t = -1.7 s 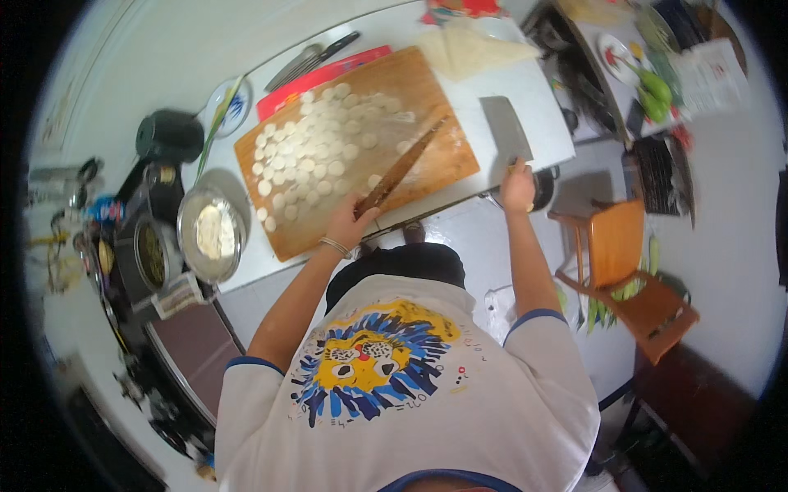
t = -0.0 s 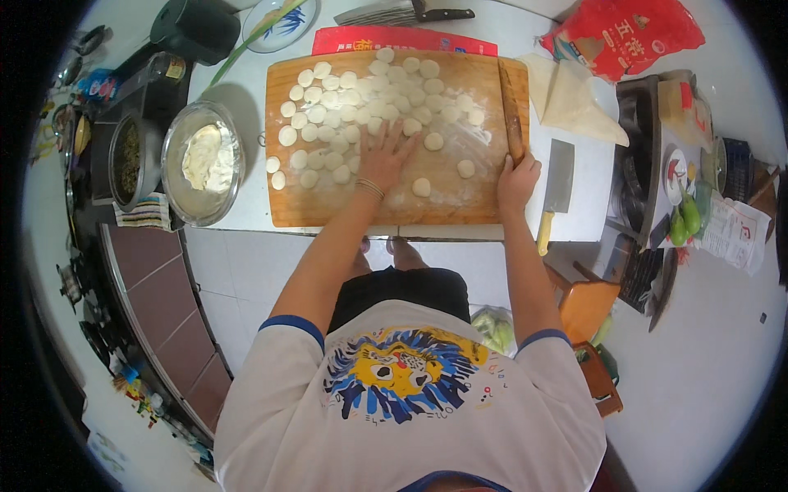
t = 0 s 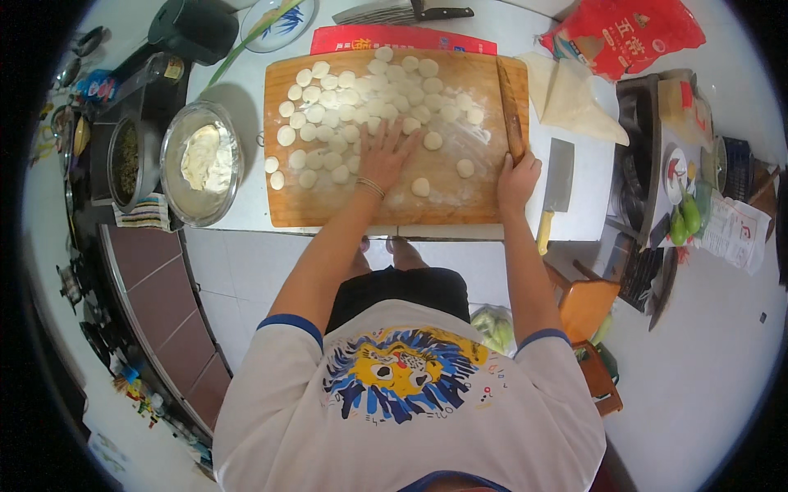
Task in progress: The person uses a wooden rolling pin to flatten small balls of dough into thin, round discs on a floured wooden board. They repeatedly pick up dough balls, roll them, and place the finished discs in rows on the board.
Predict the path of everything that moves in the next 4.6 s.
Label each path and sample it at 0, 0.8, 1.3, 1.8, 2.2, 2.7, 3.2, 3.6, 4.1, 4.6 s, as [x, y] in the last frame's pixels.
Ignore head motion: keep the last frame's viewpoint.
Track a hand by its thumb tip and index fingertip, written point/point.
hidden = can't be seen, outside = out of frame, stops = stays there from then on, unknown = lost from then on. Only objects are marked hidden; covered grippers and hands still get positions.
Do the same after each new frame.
tapered wooden rolling pin: [510, 111] [503, 134] [503, 134] [516, 126] [364, 199] [357, 195] [354, 216] [358, 211] [407, 184] [378, 215]
round white dough piece: hidden hidden [365, 197] [364, 197] [364, 200] [363, 203] [360, 194] [360, 194] [385, 201] [385, 198]
left hand: [412, 163]/[422, 140] [358, 191]/[351, 164] [374, 204]/[360, 184] [364, 190]/[340, 161] [328, 200]/[312, 174] [330, 207]/[308, 179] [324, 217]/[298, 193] [340, 233]/[319, 212] [375, 218]/[361, 191] [342, 220]/[323, 192]
right hand: [507, 159]/[526, 151] [434, 188]/[435, 168] [410, 164]/[407, 142] [520, 167]/[532, 157] [391, 200]/[390, 175] [387, 197]/[389, 164] [384, 208]/[381, 178] [412, 212]/[407, 190] [451, 209]/[453, 187] [409, 214]/[407, 183]

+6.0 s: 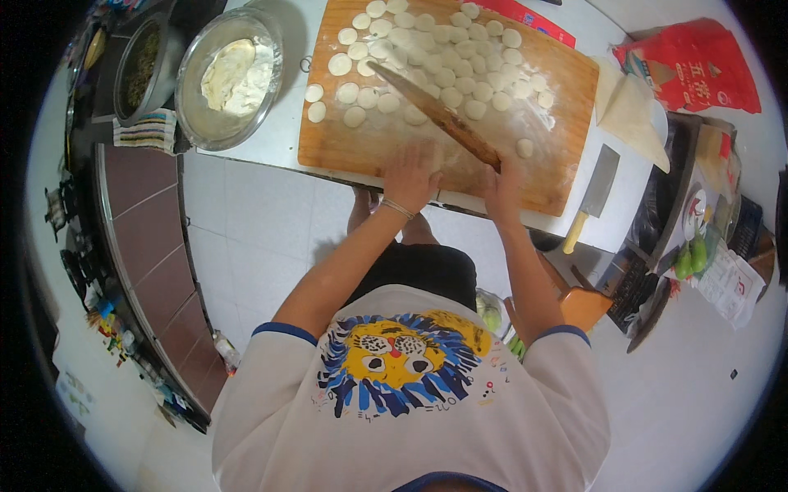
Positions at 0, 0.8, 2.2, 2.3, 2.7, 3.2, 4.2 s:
tapered wooden rolling pin: [443, 118] [419, 175] [431, 164] [430, 148] [433, 157] [533, 120] [492, 138]
round white dough piece: hidden [425, 174] [436, 171] [437, 166] [435, 166] [456, 154] [519, 128]
round white dough piece: [524, 148] [524, 148] [524, 148] [524, 148] [524, 148] [524, 148] [465, 159]
left hand: [435, 176]/[430, 145] [378, 187]/[365, 152] [385, 163]/[365, 131] [387, 148]/[366, 114] [393, 178]/[370, 143] [452, 196]/[453, 155] [448, 193]/[462, 159]
right hand: [482, 169]/[492, 152] [452, 191]/[457, 161] [459, 160]/[464, 128] [463, 146]/[469, 115] [469, 178]/[477, 155] [535, 181]/[543, 174] [517, 191]/[530, 180]

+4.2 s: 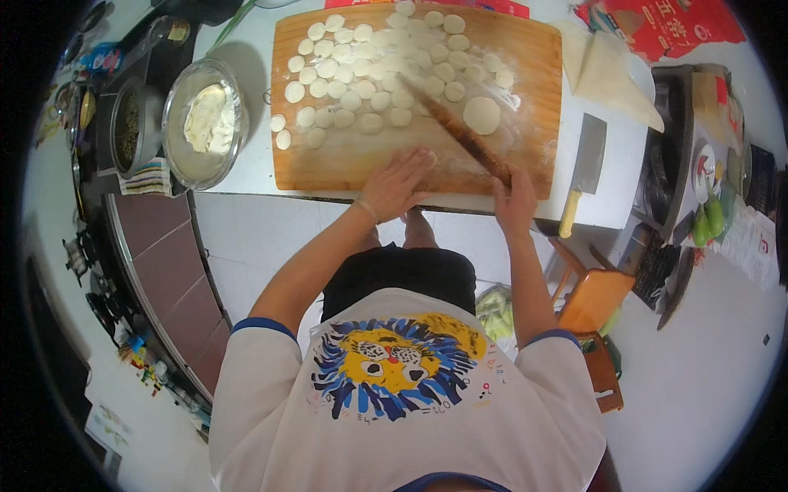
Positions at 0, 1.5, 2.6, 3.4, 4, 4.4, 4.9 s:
tapered wooden rolling pin: [459, 130] [407, 138] [414, 156] [414, 163] [459, 119] [516, 117] [439, 166]
round white dough piece: [428, 157] [419, 157] [414, 171] [412, 154] [421, 163] [431, 166] [425, 150]
left hand: [424, 194]/[431, 158] [416, 165]/[414, 143] [381, 171]/[357, 138] [377, 174]/[353, 142] [416, 165]/[412, 144] [429, 167]/[425, 161] [391, 174]/[377, 146]
right hand: [495, 180]/[507, 166] [454, 184]/[462, 168] [451, 148]/[456, 115] [457, 153]/[459, 122] [493, 179]/[505, 160] [517, 180]/[531, 173] [493, 190]/[500, 174]

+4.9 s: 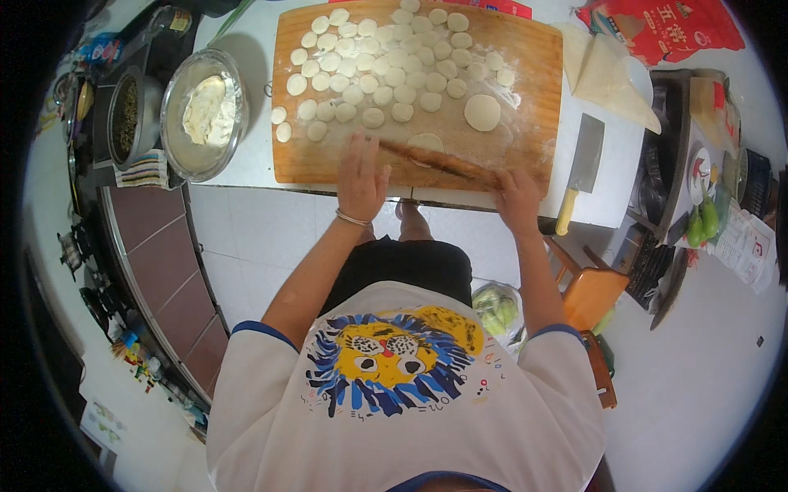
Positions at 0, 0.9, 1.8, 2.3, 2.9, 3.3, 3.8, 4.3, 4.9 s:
tapered wooden rolling pin: [438, 161] [421, 170] [532, 105] [521, 108] [502, 94] [497, 93] [515, 107] [531, 115] [524, 101]
round white dough piece: [426, 145] [424, 146] [428, 152] [398, 164] [335, 167] stops
left hand: [391, 169]/[378, 140] [379, 184]/[364, 149] [424, 145]/[414, 136] [387, 165]/[383, 160] [239, 121]/[232, 121] [261, 102]/[254, 99] [282, 98]/[294, 91] [426, 152]/[434, 136] [458, 165]/[461, 128]
right hand: [491, 186]/[499, 171] [470, 181]/[476, 158] [526, 155]/[534, 156] [520, 160]/[533, 158] [502, 154]/[511, 156] [490, 158]/[496, 161] [500, 170]/[505, 170] [519, 176]/[525, 173] [518, 167]/[524, 168]

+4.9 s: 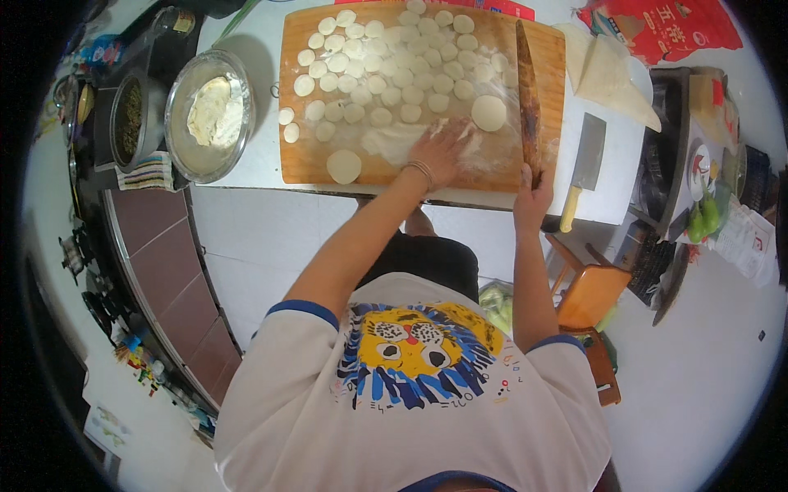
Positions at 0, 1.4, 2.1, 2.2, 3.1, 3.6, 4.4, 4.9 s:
tapered wooden rolling pin: [529, 102] [504, 122] [413, 168] [414, 146] [464, 126] [464, 129] [403, 171] [411, 138]
round white dough piece: [343, 166] [426, 155] [419, 149] [422, 161] [433, 153] [430, 156] [419, 150] [420, 160]
left hand: [464, 165]/[468, 128] [407, 152]/[403, 137] [377, 158]/[366, 124] [375, 143]/[360, 110] [432, 165]/[449, 145] [419, 143]/[418, 138] [364, 169]/[354, 134] [409, 165]/[410, 150]
right hand: [524, 167]/[529, 167] [509, 181]/[521, 177] [446, 163]/[454, 129] [442, 155]/[448, 125] [513, 167]/[518, 150] [507, 176]/[517, 159] [439, 177]/[448, 139] [454, 161]/[464, 147]

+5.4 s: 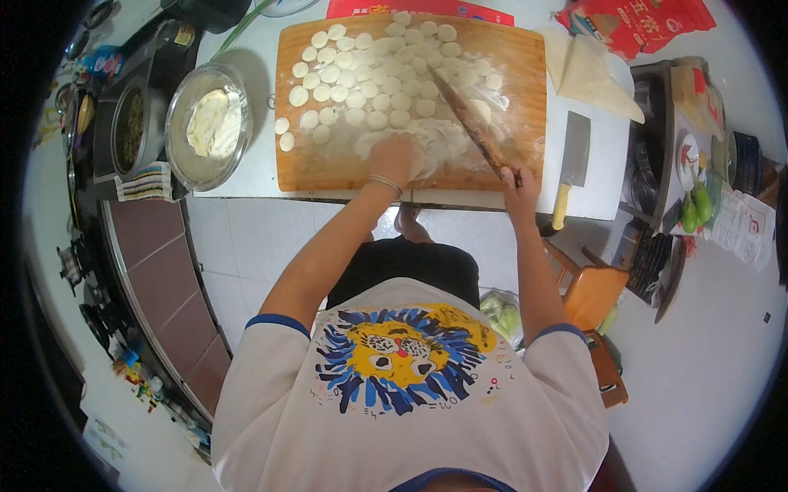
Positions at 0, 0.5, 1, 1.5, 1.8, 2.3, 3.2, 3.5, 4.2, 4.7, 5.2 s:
tapered wooden rolling pin: [470, 121] [520, 130] [515, 132] [433, 146] [414, 147] [411, 174] [444, 116] [458, 126] [440, 141] [409, 148] [401, 176]
round white dough piece: [412, 157] [498, 152] [515, 130] stops
round white dough piece: [425, 108] [425, 108] [425, 108] [425, 108] [413, 158] [415, 152] [439, 156] [428, 160] [419, 164] [414, 161] [416, 169]
left hand: [407, 154]/[406, 143] [498, 146]/[497, 143] [419, 112]/[417, 105] [389, 158]/[382, 138] [381, 157]/[368, 122] [380, 176]/[361, 141] [432, 164]/[433, 145] [422, 177]/[432, 157] [401, 186]/[411, 162] [370, 150]/[358, 114] [366, 181]/[354, 146]
right hand: [500, 168]/[505, 166] [532, 186]/[530, 186] [525, 187]/[521, 188] [468, 182]/[484, 173] [440, 156]/[455, 132] [446, 162]/[454, 130] [471, 166]/[482, 152] [479, 175]/[492, 161] [468, 184]/[482, 170] [442, 148]/[459, 113] [437, 172]/[447, 138]

